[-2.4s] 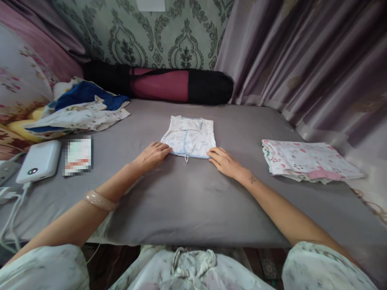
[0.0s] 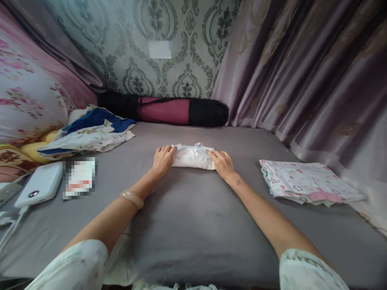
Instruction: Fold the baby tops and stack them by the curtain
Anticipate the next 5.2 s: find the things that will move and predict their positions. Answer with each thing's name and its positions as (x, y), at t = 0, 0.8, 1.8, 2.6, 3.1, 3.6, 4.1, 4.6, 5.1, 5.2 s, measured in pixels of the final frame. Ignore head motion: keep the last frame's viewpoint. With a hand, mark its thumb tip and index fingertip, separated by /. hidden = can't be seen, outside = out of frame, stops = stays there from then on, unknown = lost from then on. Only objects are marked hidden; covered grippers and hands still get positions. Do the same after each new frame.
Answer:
left hand: (172, 154)/(177, 151) (174, 146)/(175, 145) (185, 147)/(186, 142) (189, 152)/(184, 146) (179, 151)/(174, 145) (185, 149)/(181, 143) (184, 151)/(180, 146) (188, 153)/(185, 147) (191, 151)/(189, 146) (192, 152)/(191, 147)
right hand: (214, 158)/(205, 152) (214, 151)/(208, 147) (200, 147)/(198, 142) (194, 153)/(194, 147) (204, 153)/(208, 147) (201, 151)/(205, 145) (201, 152)/(204, 147) (197, 153)/(198, 148) stops

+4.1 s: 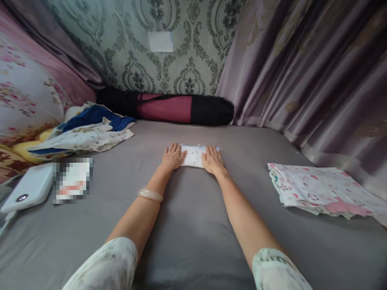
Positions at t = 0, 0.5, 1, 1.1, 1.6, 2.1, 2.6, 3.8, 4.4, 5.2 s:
left hand: (185, 152)/(181, 146) (190, 154)/(187, 147) (193, 152)/(191, 147) (194, 153)/(193, 147) (194, 155)/(194, 149) (175, 150)/(180, 145) (174, 150)/(178, 145) (165, 146)/(170, 139) (162, 144)/(167, 138) (165, 146)/(169, 139)
right hand: (204, 154)/(207, 147) (199, 155)/(201, 148) (198, 153)/(199, 146) (198, 154)/(198, 146) (198, 156)/(198, 149) (187, 152)/(190, 146) (187, 153)/(189, 147) (172, 150)/(175, 144) unknown

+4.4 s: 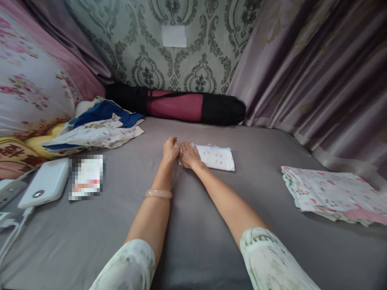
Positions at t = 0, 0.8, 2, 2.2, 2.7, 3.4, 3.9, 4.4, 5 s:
left hand: (174, 143)/(177, 137) (177, 145)/(180, 138) (190, 148)/(194, 143) (198, 151)/(201, 147) (202, 154)/(204, 150) (196, 151)/(198, 147) (196, 152)/(193, 145) (188, 146)/(190, 144) (187, 147)/(188, 144)

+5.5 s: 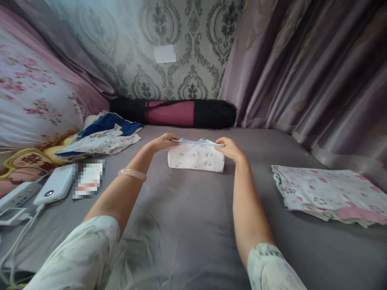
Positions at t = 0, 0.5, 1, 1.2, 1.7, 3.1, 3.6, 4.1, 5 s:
white baby top with light blue trim: (197, 155) (197, 151) (197, 147) (198, 151) (196, 157) stops
left hand: (179, 145)/(182, 142) (178, 139)/(181, 139) (174, 142)/(180, 140) (173, 151)/(179, 149) (169, 164)/(179, 162) (192, 154)/(191, 148) (187, 153)/(185, 147) (182, 152)/(181, 146) (185, 150)/(185, 146)
right hand: (216, 148)/(215, 144) (218, 146)/(217, 144) (220, 147)/(214, 145) (221, 154)/(214, 153) (223, 167)/(212, 166) (196, 155)/(199, 148) (205, 156)/(209, 150) (208, 156)/(212, 150) (204, 154)/(207, 148)

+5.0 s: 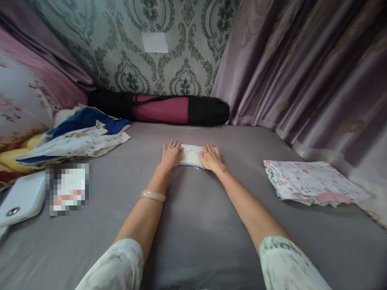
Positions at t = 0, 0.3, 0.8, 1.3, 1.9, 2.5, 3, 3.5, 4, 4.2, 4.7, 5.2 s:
left hand: (182, 149)/(181, 144) (188, 152)/(187, 147) (189, 152)/(187, 147) (191, 154)/(191, 148) (173, 144)/(177, 139) (165, 144)/(168, 141) (165, 144)/(169, 141) (164, 143)/(168, 141) (162, 142)/(166, 139) (162, 142)/(166, 139) (168, 143)/(172, 140) (172, 144)/(176, 141)
right hand: (201, 152)/(204, 146) (197, 154)/(199, 148) (197, 154)/(199, 148) (194, 155)/(195, 147) (187, 151)/(188, 144) (185, 151)/(186, 146) (178, 151)/(181, 145) (177, 150)/(178, 144) (167, 151)/(171, 144) (167, 150)/(171, 145) (176, 150)/(178, 144) (177, 152)/(178, 145)

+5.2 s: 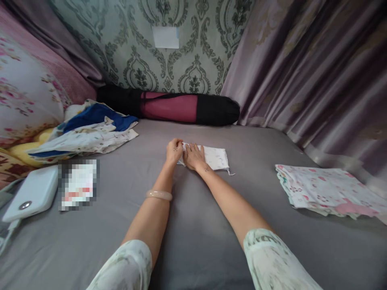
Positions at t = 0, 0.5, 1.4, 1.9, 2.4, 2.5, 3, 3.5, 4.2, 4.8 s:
left hand: (180, 143)/(184, 141) (185, 144)/(189, 143) (198, 152)/(200, 148) (199, 155)/(200, 149) (195, 151)/(195, 145) (194, 151)/(195, 145) (193, 152)/(191, 147) (189, 150)/(189, 145) (182, 151)/(178, 151) (183, 152)/(178, 152)
right hand: (184, 152)/(186, 145) (197, 151)/(199, 145) (206, 151)/(208, 144) (206, 153)/(207, 147) (211, 150)/(214, 145) unknown

